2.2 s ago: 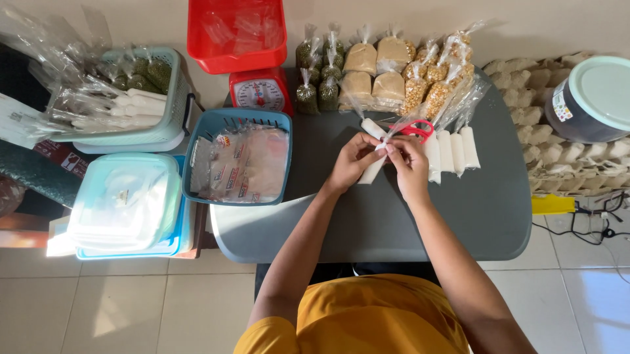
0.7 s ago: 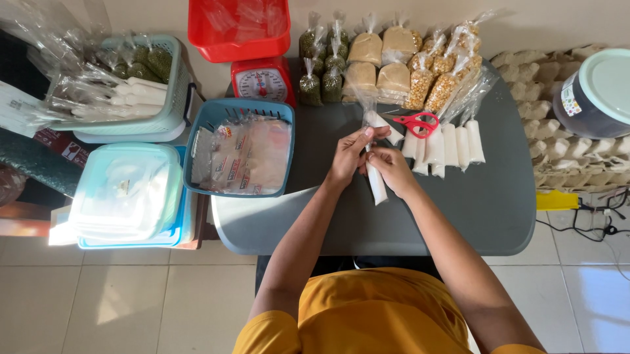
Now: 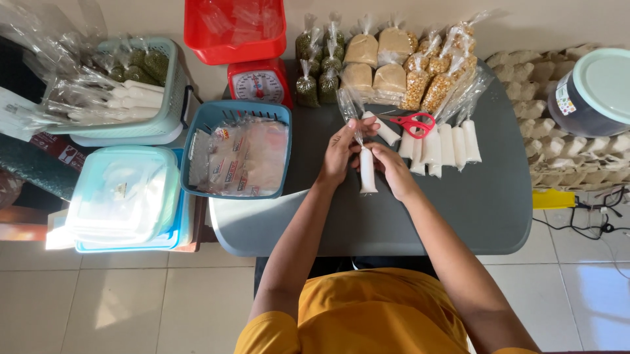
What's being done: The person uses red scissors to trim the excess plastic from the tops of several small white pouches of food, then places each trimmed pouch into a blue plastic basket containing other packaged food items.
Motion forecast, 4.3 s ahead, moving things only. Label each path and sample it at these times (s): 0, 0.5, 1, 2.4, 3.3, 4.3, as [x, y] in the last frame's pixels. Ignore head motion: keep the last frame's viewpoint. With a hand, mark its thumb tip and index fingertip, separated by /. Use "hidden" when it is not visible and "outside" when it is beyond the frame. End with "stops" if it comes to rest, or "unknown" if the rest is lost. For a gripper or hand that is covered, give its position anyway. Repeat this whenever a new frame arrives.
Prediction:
small white food pouch: [367, 170] [378, 171] [376, 170] [367, 154] stops
left hand: [355, 119]/[371, 119] [381, 138]/[381, 127] [372, 130]/[377, 128] [367, 129]/[359, 122] [370, 132]/[357, 116] [377, 139]/[365, 121]
right hand: [367, 146]/[355, 146] [367, 157]/[376, 146] [372, 148]/[372, 151] [361, 161]/[365, 148] [358, 169]/[364, 146] [369, 158]/[371, 154]

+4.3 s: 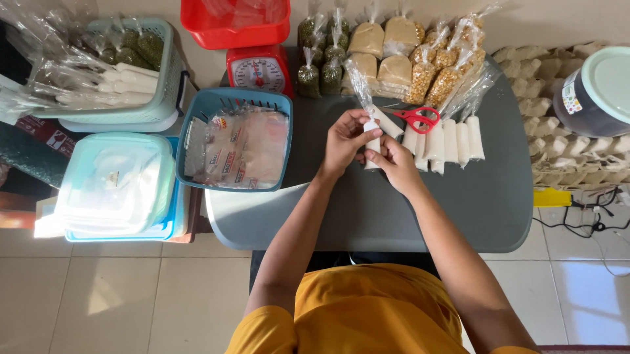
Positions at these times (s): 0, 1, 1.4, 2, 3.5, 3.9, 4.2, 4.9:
small white food pouch: [372, 144] [373, 152] [376, 153] [381, 162] [383, 167] [382, 165] [374, 157] [378, 143]
left hand: [382, 132]/[370, 113] [388, 126]/[389, 131] [388, 129]/[393, 123] [382, 124]/[387, 128] [376, 120]/[387, 125] [374, 119]/[386, 121] [360, 114]/[376, 113] [389, 136]/[378, 114]
right hand: [372, 152]/[375, 148] [376, 137]/[380, 145] [376, 143]/[379, 144] [375, 137]/[371, 137] [378, 141]/[371, 144] [369, 142]/[367, 143] [368, 146]/[365, 140] [371, 149]/[392, 132]

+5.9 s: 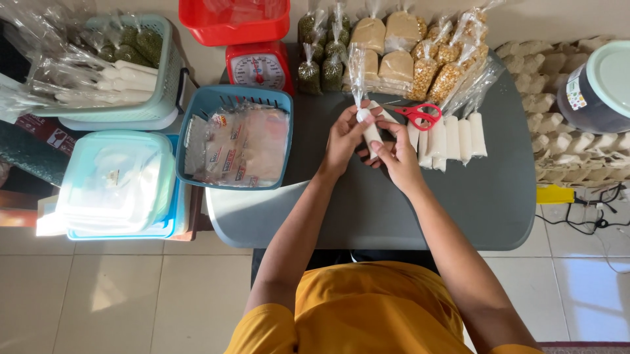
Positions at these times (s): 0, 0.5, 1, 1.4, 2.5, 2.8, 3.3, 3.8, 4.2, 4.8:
small white food pouch: [370, 133] [359, 151] [365, 171] [368, 171] [367, 174] [365, 169] [364, 165] stops
red scissors: [416, 114] [416, 114] [416, 114] [416, 114] [416, 114] [415, 114] [434, 111] [404, 112] [398, 112] [412, 108]
left hand: [372, 117]/[368, 101] [366, 113]/[377, 116] [395, 146]/[399, 149] [398, 148]/[401, 141] [394, 147]/[403, 136] [377, 135]/[383, 110] [356, 114]/[367, 98] [355, 110]/[370, 97] [355, 110]/[371, 96] [350, 106]/[359, 91]
right hand: [372, 142]/[379, 125] [377, 141]/[385, 137] [390, 128]/[382, 129] [407, 125]/[395, 127] [436, 93]/[426, 92] [422, 122]/[425, 113] [444, 127]/[443, 113] [414, 121]/[413, 112] [410, 117]/[408, 110] [421, 114]/[422, 106]

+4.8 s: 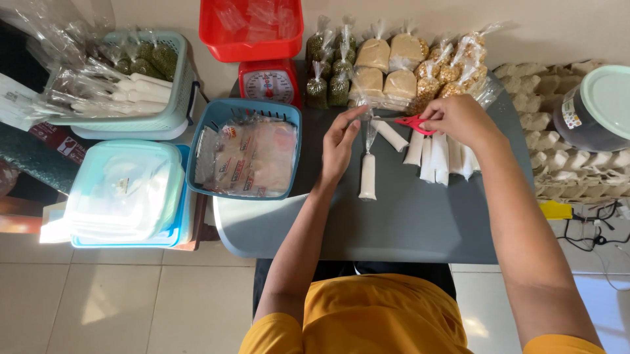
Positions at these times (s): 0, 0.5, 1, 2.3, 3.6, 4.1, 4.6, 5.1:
small white food pouch: [368, 176] [367, 178] [365, 177] [364, 146] [376, 138] [375, 135] [375, 135] [384, 143]
clear plastic offcut: [365, 104] [366, 99] [234, 16] hidden hidden hidden hidden hidden
left hand: [357, 120]/[365, 106] [372, 104]/[371, 101] [279, 10]/[266, 3] [369, 131]/[361, 120] [385, 144]/[376, 125] [386, 146]/[381, 133] [386, 145]/[382, 132] [391, 160]/[386, 141]
right hand: [423, 129]/[424, 122] [420, 129]/[425, 122] [353, 170]/[368, 152] [362, 155]/[367, 147] [363, 158]/[368, 158] [368, 154]/[369, 157] [369, 155]/[366, 153] [387, 139]/[398, 130]

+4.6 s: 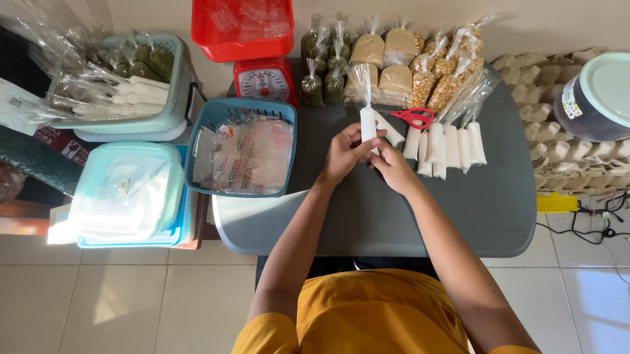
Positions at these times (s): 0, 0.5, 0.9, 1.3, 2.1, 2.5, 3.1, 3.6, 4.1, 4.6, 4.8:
small white food pouch: [369, 131] [379, 139] [389, 146] [390, 147] [388, 148] [370, 133] [362, 132] [359, 132] [364, 133] [210, 77] [116, 62]
left hand: [382, 141]/[378, 128] [388, 156]/[383, 137] [394, 164]/[389, 144] [394, 165]/[392, 148] [390, 157]/[391, 152] [376, 137]/[377, 131] [366, 126]/[372, 121] [366, 127]/[369, 120] [368, 126]/[357, 113] [205, 57]/[194, 50] [113, 46]/[101, 48]
right hand: [366, 151]/[364, 150] [383, 135]/[394, 125] [390, 130]/[389, 134] [391, 132]/[397, 141] [393, 131]/[396, 142] [389, 133]/[395, 131] [366, 144]/[364, 147] [365, 143]/[362, 149] [368, 143]/[363, 149] [356, 157]/[355, 151] [355, 158]/[355, 151]

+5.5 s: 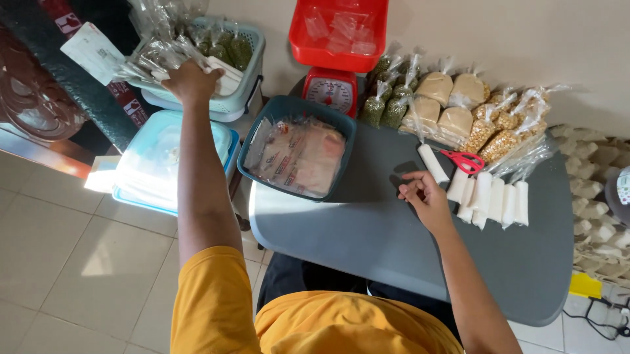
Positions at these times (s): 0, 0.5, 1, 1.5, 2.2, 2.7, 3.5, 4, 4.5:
small white food pouch: [432, 164] [432, 164] [434, 166] [431, 163] [424, 163] [419, 165] [410, 169] [412, 168] [415, 167]
left hand: [224, 70]/[203, 75] [219, 68]/[179, 57] [179, 26]/[155, 13] [423, 134]/[419, 112] [440, 162]/[435, 148] [432, 156]/[436, 150] [418, 146]/[428, 152] [420, 147]/[431, 149] [428, 152]/[429, 140]
right hand: [403, 188]/[404, 179] [405, 189]/[404, 180] [434, 175]/[439, 176] [434, 179]/[446, 166] [434, 179]/[450, 164] [421, 181]/[439, 172] [412, 183]/[429, 181] [410, 182]/[426, 182] [410, 182]/[434, 180]

